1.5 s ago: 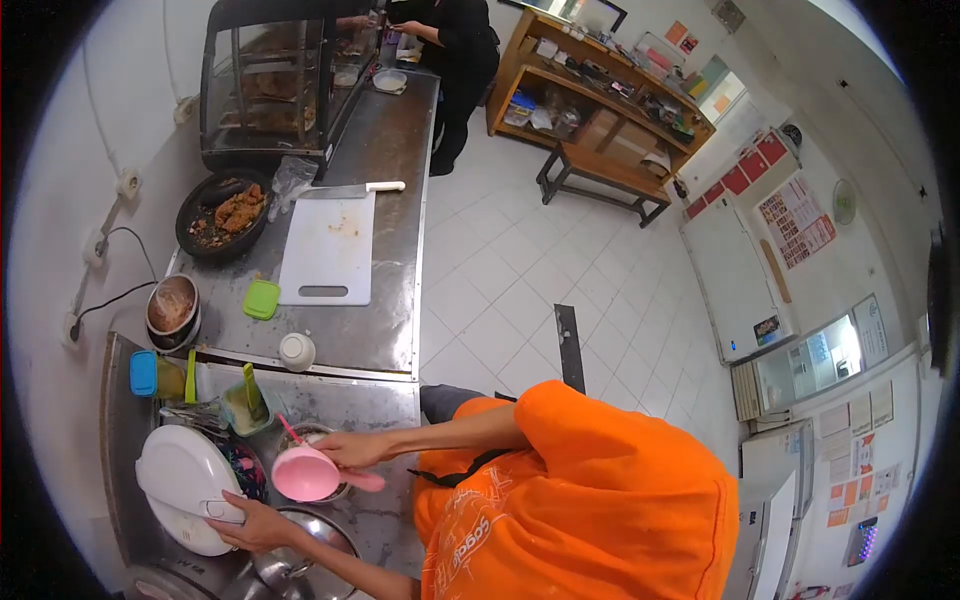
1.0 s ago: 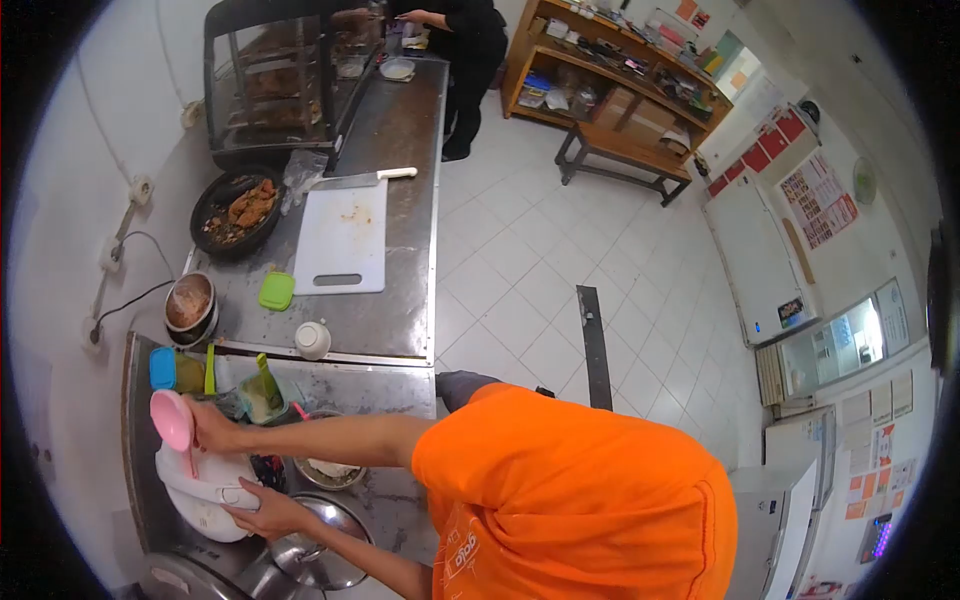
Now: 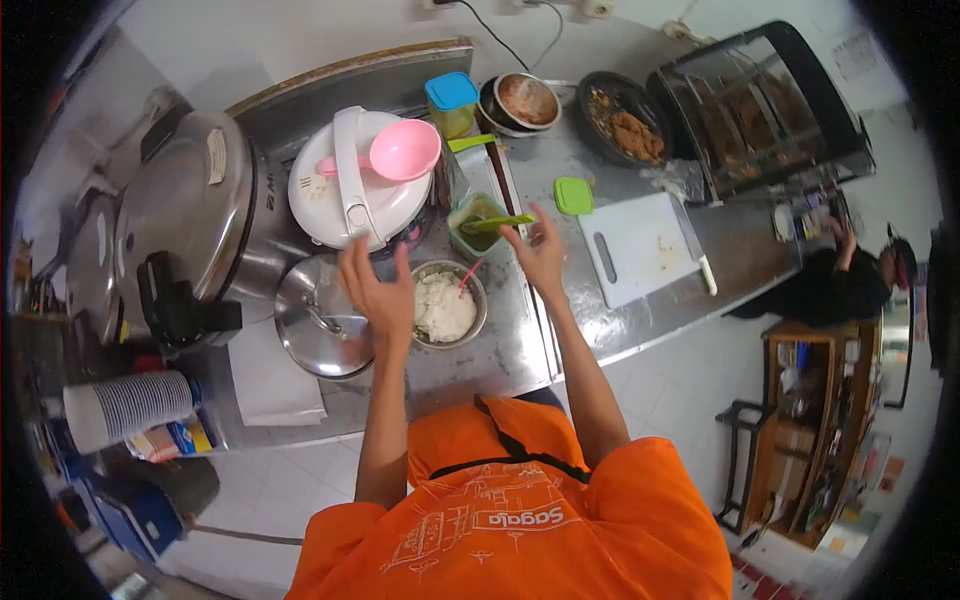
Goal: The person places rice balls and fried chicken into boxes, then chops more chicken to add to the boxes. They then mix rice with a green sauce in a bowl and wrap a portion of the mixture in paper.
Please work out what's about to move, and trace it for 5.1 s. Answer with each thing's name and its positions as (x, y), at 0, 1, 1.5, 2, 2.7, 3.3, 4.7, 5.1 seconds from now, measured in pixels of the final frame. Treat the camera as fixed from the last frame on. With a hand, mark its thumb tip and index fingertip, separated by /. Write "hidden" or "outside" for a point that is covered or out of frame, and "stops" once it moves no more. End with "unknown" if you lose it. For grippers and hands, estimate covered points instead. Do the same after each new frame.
green-handled spoon: (499, 222) (526, 224) (536, 214) (535, 213) (482, 289) (488, 307) (525, 211) (476, 284)
red plastic spoon: (470, 276) (470, 274) (470, 273) (456, 272) (425, 319) (414, 300) (415, 269) (415, 269)
left hand: (407, 251)/(368, 230) (508, 255)/(464, 213) (478, 283)/(467, 274) (460, 279)/(457, 275) (417, 328)/(411, 325) (415, 301)/(408, 293) (489, 267)/(439, 231) (411, 350)/(399, 342)
right hand: (511, 227)/(532, 213) (564, 211)/(551, 229) (576, 207)/(559, 214) (577, 205)/(561, 213) (503, 289)/(495, 281) (510, 319)/(506, 312) (563, 196)/(547, 205) (495, 272)/(486, 276)

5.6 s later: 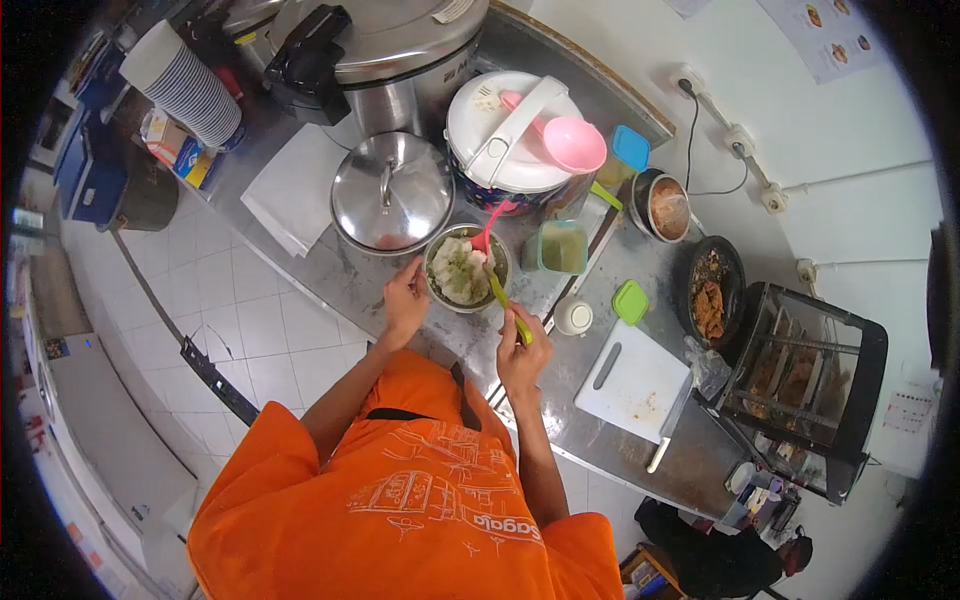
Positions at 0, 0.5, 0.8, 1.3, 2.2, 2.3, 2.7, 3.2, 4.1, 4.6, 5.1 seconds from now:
green-handled spoon: (506, 301) (478, 302) (486, 312) (588, 298) (577, 242) stops
red plastic spoon: (487, 229) (487, 229) (487, 229) (487, 229) (487, 229) (487, 229) (506, 213) (485, 285) (478, 290) (484, 298) (470, 321)
steel bowl of rice: (465, 268) (470, 270) (470, 270) (470, 270) (470, 270) (470, 270) (466, 270) (456, 282) (469, 291) (468, 298) (459, 309)
left hand: (423, 274)/(420, 256) (411, 273)/(411, 260) (428, 273)/(430, 261) (481, 305)/(491, 299) (508, 330)/(512, 319) (462, 306)/(460, 295) (432, 280)/(427, 261) (416, 279)/(418, 260) (437, 275)/(440, 260) (439, 269)/(442, 259) (434, 276)/(437, 266)
right hand: (510, 312)/(510, 304) (478, 343)/(482, 325) (488, 365)/(491, 347) (587, 325)/(592, 313) (588, 301)/(608, 291) (564, 311)/(573, 303) (477, 244)/(484, 232) (478, 307)/(477, 298) (474, 309)/(474, 308) (480, 314)/(481, 314) (448, 340)/(451, 343)

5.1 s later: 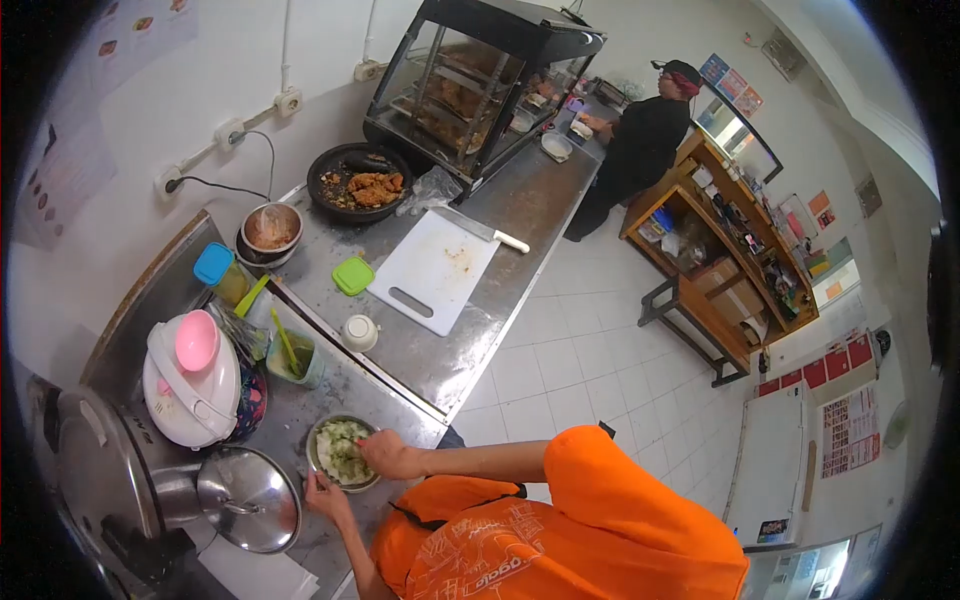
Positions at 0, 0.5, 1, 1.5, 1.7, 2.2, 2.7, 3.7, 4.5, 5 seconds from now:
red plastic spoon: (357, 441) (356, 447) (331, 434) (353, 437) (351, 459) (355, 458) (358, 453) (353, 453) (367, 448) (381, 436)
steel bowl of rice: (345, 451) (344, 450) (337, 439) (352, 442) (351, 441) (356, 446) (354, 446) (358, 448) (356, 446) (366, 448)
left hand: (317, 472)/(309, 467) (319, 474)/(315, 468) (311, 458)/(304, 452) (323, 457)/(321, 453) (330, 462)/(329, 458) (325, 454)/(319, 446) (327, 457)/(323, 451) (327, 451)/(324, 445) (323, 444)/(322, 439) (328, 440)/(325, 436)
right hand: (375, 463)/(378, 459) (374, 459)/(379, 458) (357, 440)/(360, 438) (376, 433)/(368, 430) (375, 458)/(375, 456) (379, 448)/(377, 446) (382, 443)/(380, 442) (377, 442)/(381, 441) (394, 440)/(380, 437) (390, 434)/(401, 426)

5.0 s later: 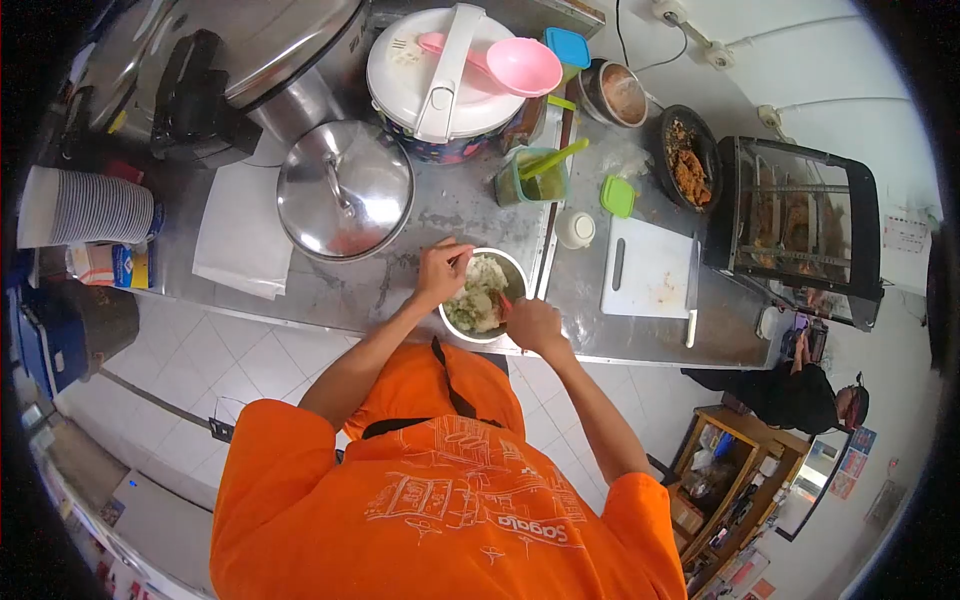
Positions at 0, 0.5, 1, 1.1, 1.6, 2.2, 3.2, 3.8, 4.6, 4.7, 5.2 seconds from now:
red plastic spoon: (504, 306) (473, 323) (510, 309) (493, 310) (475, 307) (461, 299) (504, 306) (498, 298) (492, 325) (506, 317) (478, 280)
left hand: (468, 251)/(469, 245) (461, 254)/(462, 250) (459, 256)/(460, 251) (460, 256)/(462, 250) (458, 252)/(459, 247) (461, 246)/(462, 243) (453, 261)/(455, 259) (470, 263)/(468, 258) (465, 252)/(468, 252) (457, 244)/(460, 245) (451, 271)/(448, 258)
right hand: (509, 313)/(520, 320) (487, 321)/(478, 336) (527, 338)/(515, 328) (505, 335)/(499, 328) (477, 320)/(473, 317) (472, 309)/(469, 302) (521, 335)/(517, 305) (516, 329)/(513, 301) (500, 328)/(497, 325) (509, 323)/(507, 318) (500, 301)/(496, 280)

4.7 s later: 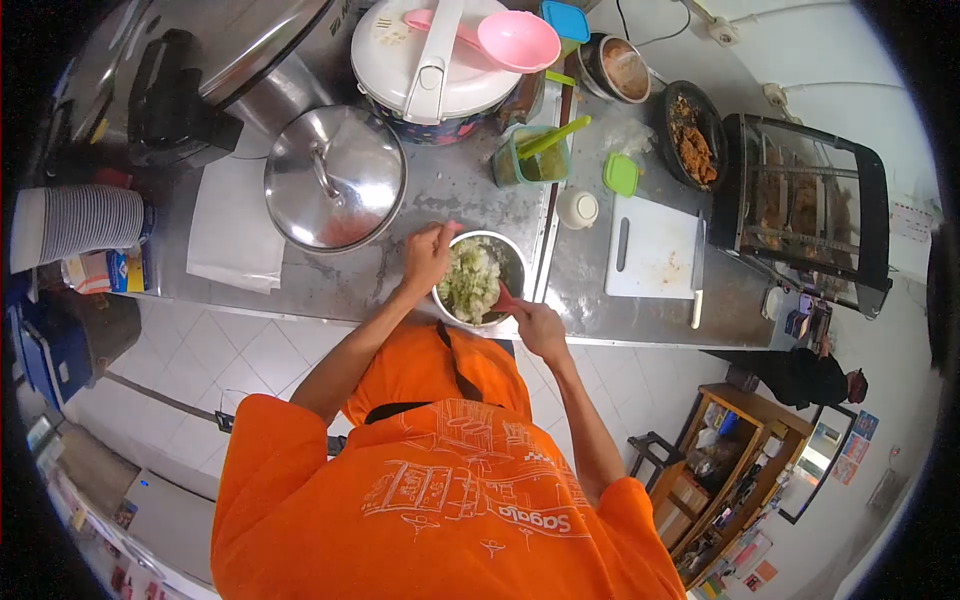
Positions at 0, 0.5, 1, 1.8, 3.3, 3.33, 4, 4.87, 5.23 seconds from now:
red plastic spoon: (507, 303) (477, 265) (489, 281) (482, 279) (487, 266) (496, 271) (476, 274) (497, 297) (460, 303)
steel bowl of rice: (480, 279) (491, 265) (490, 261) (482, 259) (472, 272) (472, 275) (477, 268) (483, 270) (465, 283)
left hand: (454, 229)/(458, 230) (449, 257)/(446, 243) (446, 244)/(447, 233) (440, 246)/(442, 233) (451, 236)/(455, 231) (451, 239)/(454, 234) (454, 236)/(456, 229) (460, 235)/(462, 231) (463, 239)/(462, 233)
right hand: (510, 309)/(509, 303) (501, 287)/(495, 265) (516, 296)/(506, 278) (510, 289)/(479, 270) (515, 286)/(504, 264) (518, 290)/(507, 268) (500, 294)/(489, 276) (503, 306)/(500, 283) (470, 302)/(467, 312)

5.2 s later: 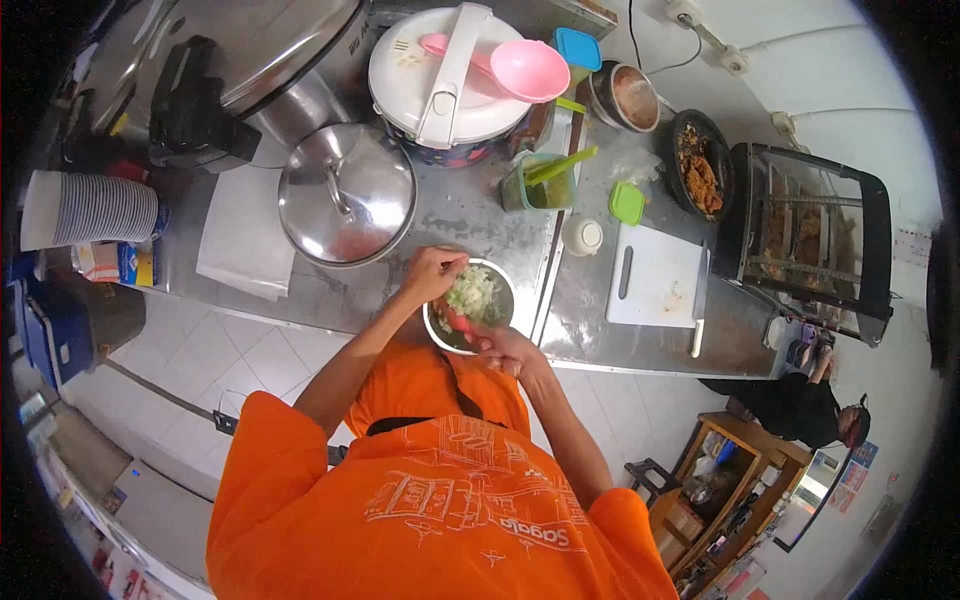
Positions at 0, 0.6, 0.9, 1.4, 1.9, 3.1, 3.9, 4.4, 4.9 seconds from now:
red plastic spoon: (462, 324) (500, 304) (492, 311) (486, 317) (515, 292) (499, 319) (496, 316) (507, 305) (498, 298)
right hand: (471, 323)/(468, 333) (506, 331)/(504, 323) (499, 318)/(492, 315) (501, 319)/(493, 312) (524, 320)/(526, 315) (502, 330)/(510, 336) (518, 326)/(505, 320) (521, 334)/(517, 326) (514, 313)/(518, 312)

